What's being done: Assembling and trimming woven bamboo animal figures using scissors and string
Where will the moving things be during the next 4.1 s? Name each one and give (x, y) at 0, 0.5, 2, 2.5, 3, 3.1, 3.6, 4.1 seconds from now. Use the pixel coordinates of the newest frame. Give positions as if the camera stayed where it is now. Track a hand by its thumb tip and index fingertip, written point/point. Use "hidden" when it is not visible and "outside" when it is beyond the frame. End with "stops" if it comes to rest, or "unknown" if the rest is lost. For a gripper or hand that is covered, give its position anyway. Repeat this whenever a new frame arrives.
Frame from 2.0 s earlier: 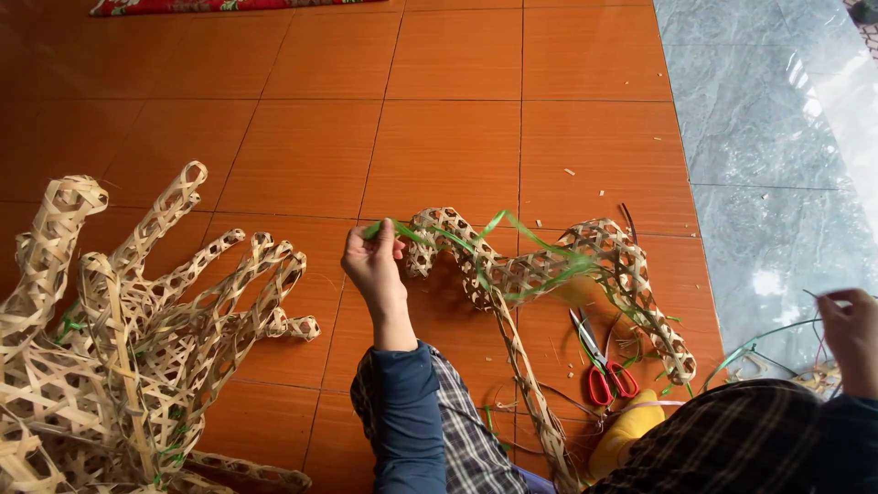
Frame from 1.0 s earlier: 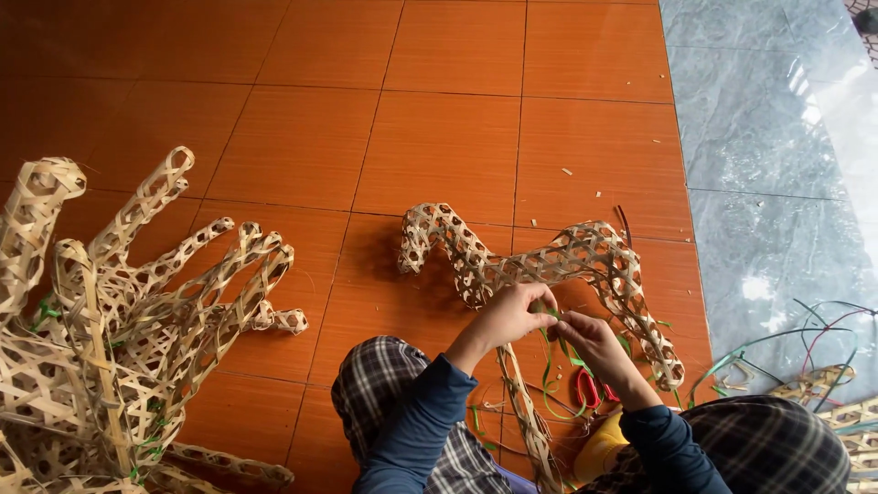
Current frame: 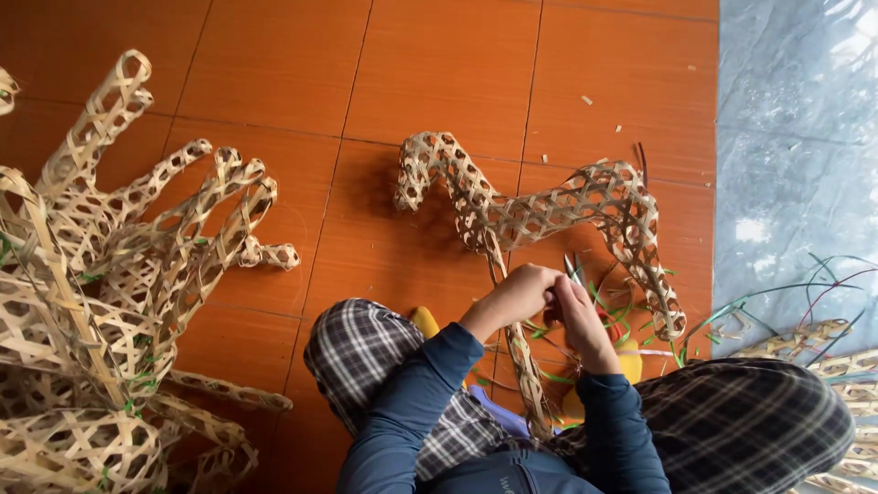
woven bamboo horse figure: (528, 220) (528, 220) (528, 244) (536, 239) stops
green plastic string: (551, 322) (521, 305) hidden hidden (446, 243) (415, 291) (467, 274) (475, 280)
left hand: (551, 295)/(557, 301) (468, 277)/(470, 271) (484, 266)/(486, 273) (524, 265)/(521, 260) (522, 262)/(520, 262) (518, 259)/(517, 259) (505, 265)/(509, 262) (502, 264)/(504, 275)
right hand: (561, 272)/(540, 281) (518, 274)/(521, 272) (512, 284)/(504, 278) (527, 268)/(536, 273) (520, 267)/(513, 260) (521, 265)/(517, 264) (512, 266)/(503, 261) (531, 268)/(522, 264)

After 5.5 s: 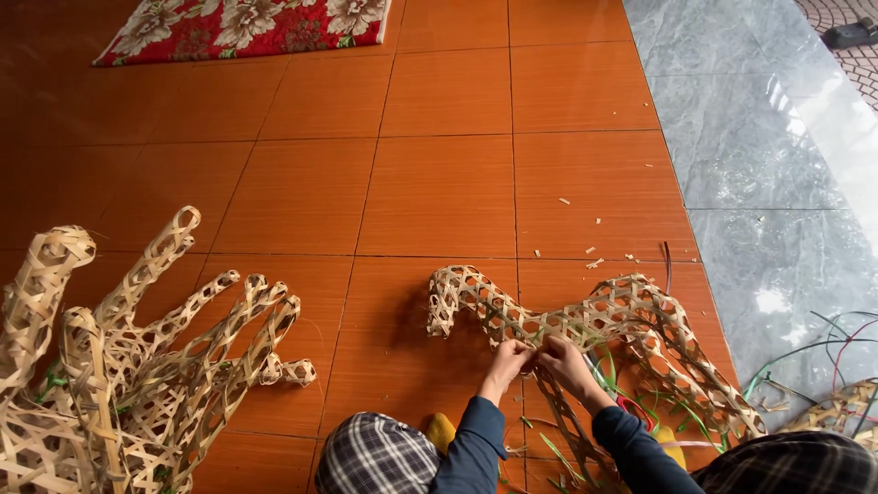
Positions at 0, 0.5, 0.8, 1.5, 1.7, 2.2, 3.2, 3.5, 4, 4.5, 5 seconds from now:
woven bamboo horse figure: (556, 325) (559, 323) (555, 330) (554, 321) (554, 321) (576, 315) (581, 320) (578, 321) (597, 327) (577, 314) (577, 314)
red-handled scissors: (620, 401) (620, 401) (620, 401) (620, 401) (620, 401) (620, 401) (617, 381) (647, 391) (598, 384) (616, 423) (582, 422)
green plastic string: (583, 343) (592, 350) (595, 365) (546, 398) (532, 407) (617, 336) (556, 306) (550, 296) (592, 321) (586, 304) (623, 392)
left hand: (538, 349)/(536, 346) (543, 349)/(540, 342) (538, 341)/(535, 336) (524, 352)/(527, 347) (529, 355)/(531, 349) (535, 364)/(535, 354) (525, 337)/(529, 340) (528, 327)/(529, 330) (587, 344)/(591, 353) (587, 318)/(591, 326) (605, 372)/(607, 377)
right hand: (537, 356)/(539, 359) (535, 352)/(539, 351) (543, 368)/(536, 357) (533, 349)/(530, 353) (533, 347)/(533, 351) (543, 336)/(545, 330) (610, 428)/(611, 386) (642, 425)/(661, 430) (580, 393)/(589, 385) (619, 432)/(626, 427) (607, 360)/(609, 372)

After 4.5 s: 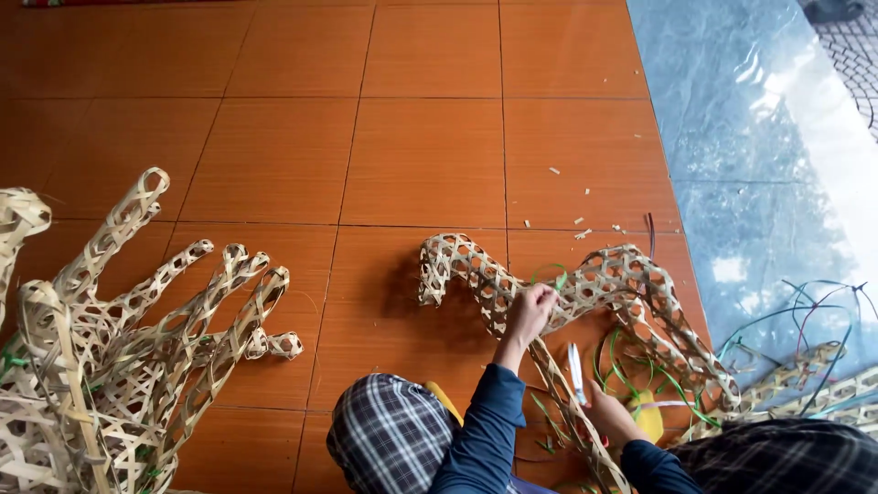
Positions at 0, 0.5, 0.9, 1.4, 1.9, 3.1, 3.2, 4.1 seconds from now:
woven bamboo horse figure: (560, 301) (560, 301) (560, 301) (541, 280) (537, 246) (591, 261) (589, 258) (602, 281)
red-handled scissors: (580, 391) (547, 392) stops
green plastic string: (557, 279) (588, 363) (582, 333) (576, 336) (584, 318) (513, 292) (508, 287) (513, 275)
left hand: (557, 292)/(560, 300) (572, 344)/(574, 349) (517, 290)/(516, 293) (507, 291)/(499, 302) (485, 261)/(480, 263) (505, 278)/(500, 275) (506, 280)/(501, 277) (498, 251)/(493, 240)
right hand: (583, 399)/(589, 394) (574, 333)/(575, 344) (588, 337)/(588, 339) (579, 340)/(578, 343) (597, 329)/(590, 326) (523, 280)/(532, 243) (517, 283)/(531, 244) (512, 279)/(516, 257)

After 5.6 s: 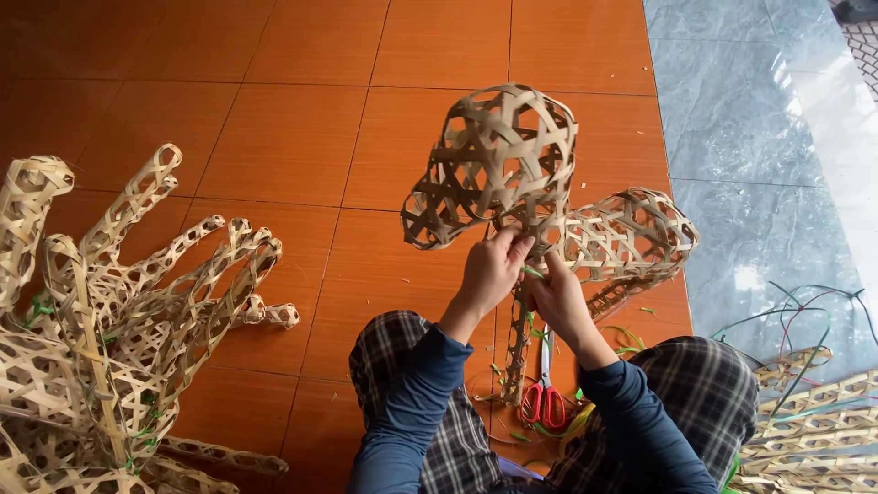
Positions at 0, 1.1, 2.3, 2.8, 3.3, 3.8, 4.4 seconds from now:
woven bamboo horse figure: (562, 243) (556, 254) (560, 240) (560, 237) (555, 241) (556, 250) (550, 259)
green plastic string: (532, 272) (549, 272) (552, 291) (528, 302) (511, 346) (520, 330) (546, 353)
left hand: (530, 235)/(529, 239) (534, 236)/(543, 241) (543, 236)/(546, 236) (541, 237)/(544, 239) (514, 237)/(514, 244) (490, 238)/(496, 238) (483, 255)/(487, 257)
right hand: (528, 274)/(525, 255) (574, 278)/(568, 278) (556, 243)/(556, 245) (549, 246)/(536, 265) (534, 254)/(523, 229) (524, 253)/(514, 240) (526, 260)/(518, 255)

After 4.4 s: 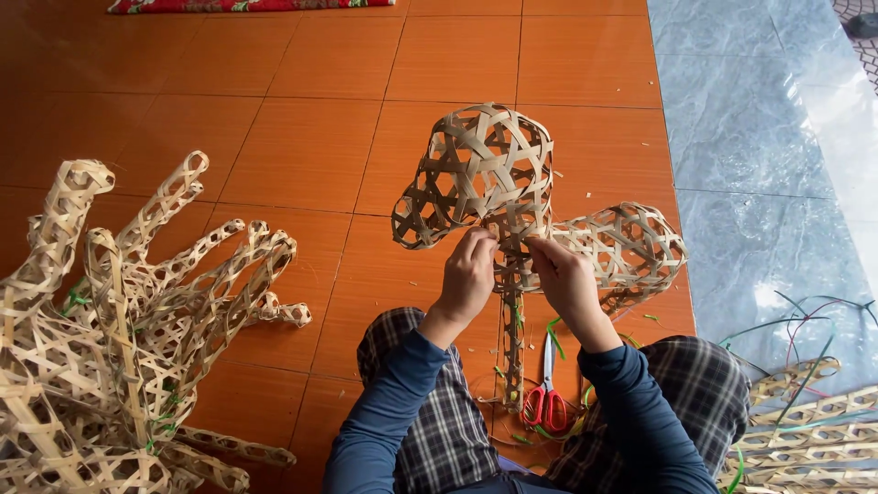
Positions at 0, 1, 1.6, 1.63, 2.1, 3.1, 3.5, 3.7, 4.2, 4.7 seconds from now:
woven bamboo horse figure: (556, 244) (562, 241) (559, 233) (561, 232) (555, 230) (558, 228) (564, 227) (563, 224) (567, 231) (570, 229)
green plastic string: (553, 333) (528, 295) (531, 246) (533, 248) (498, 276) (511, 290) (515, 297) (511, 316) (493, 300) (524, 300)
left hand: (493, 242)/(496, 244) (523, 253)/(519, 263) (525, 249)/(526, 250) (525, 250)/(527, 251) (531, 251)/(532, 249) (534, 246)/(535, 246) (519, 244)/(516, 253) (540, 258)/(533, 271) (537, 259)/(544, 259) (542, 253)/(539, 252)
right hand: (532, 246)/(525, 240) (537, 244)/(530, 237) (532, 258)/(533, 230) (531, 258)/(532, 230) (537, 250)/(525, 240) (542, 246)/(532, 241) (559, 240)/(562, 249) (562, 241)/(563, 246) (556, 252)/(549, 251) (568, 256)/(555, 256)

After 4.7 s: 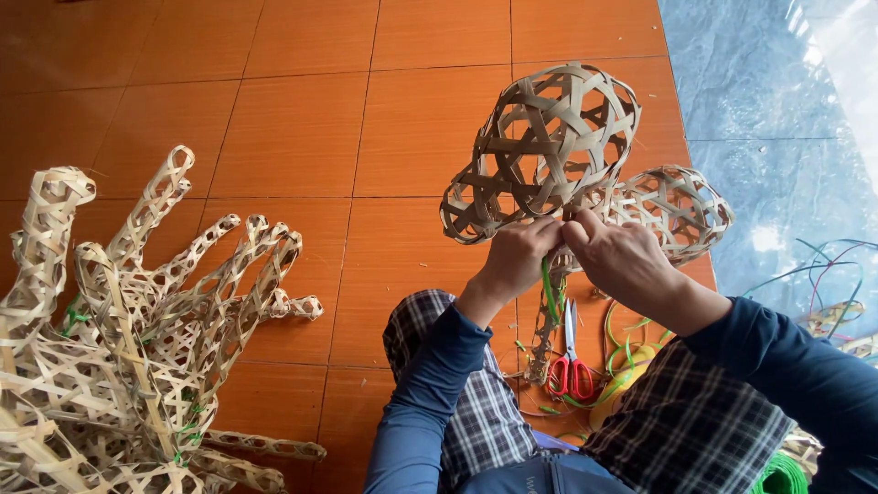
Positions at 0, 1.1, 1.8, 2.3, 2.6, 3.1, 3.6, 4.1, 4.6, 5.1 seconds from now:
woven bamboo horse figure: (597, 209) (590, 214) (584, 222) (586, 219) (586, 214) (583, 226) (580, 225) (549, 220) (548, 223) (557, 217)
red-handled scissors: (569, 361) (569, 361) (569, 361) (569, 361) (569, 361) (569, 361) (569, 361) (566, 364) (576, 356) (545, 349)
green plastic string: (549, 288) (592, 200) (602, 217) (550, 238) (548, 233) (558, 228) (527, 240) (482, 266) (490, 269) (565, 225)
left hand: (566, 236)/(562, 235) (573, 243)/(574, 241) (552, 234)/(554, 235) (545, 242)/(552, 226) (544, 240)/(546, 232) (538, 245)/(536, 256) (530, 239)/(530, 244) (484, 215)/(486, 224) (492, 217)/(494, 223) (485, 171)/(477, 201)
right hand: (595, 238)/(582, 240) (584, 244)/(571, 237) (560, 248)/(552, 242) (557, 243)/(554, 240) (560, 240)/(553, 235) (585, 214)/(595, 209) (510, 297)/(511, 299) (560, 371)/(568, 373) (565, 359)/(578, 355) (537, 364)/(535, 347)

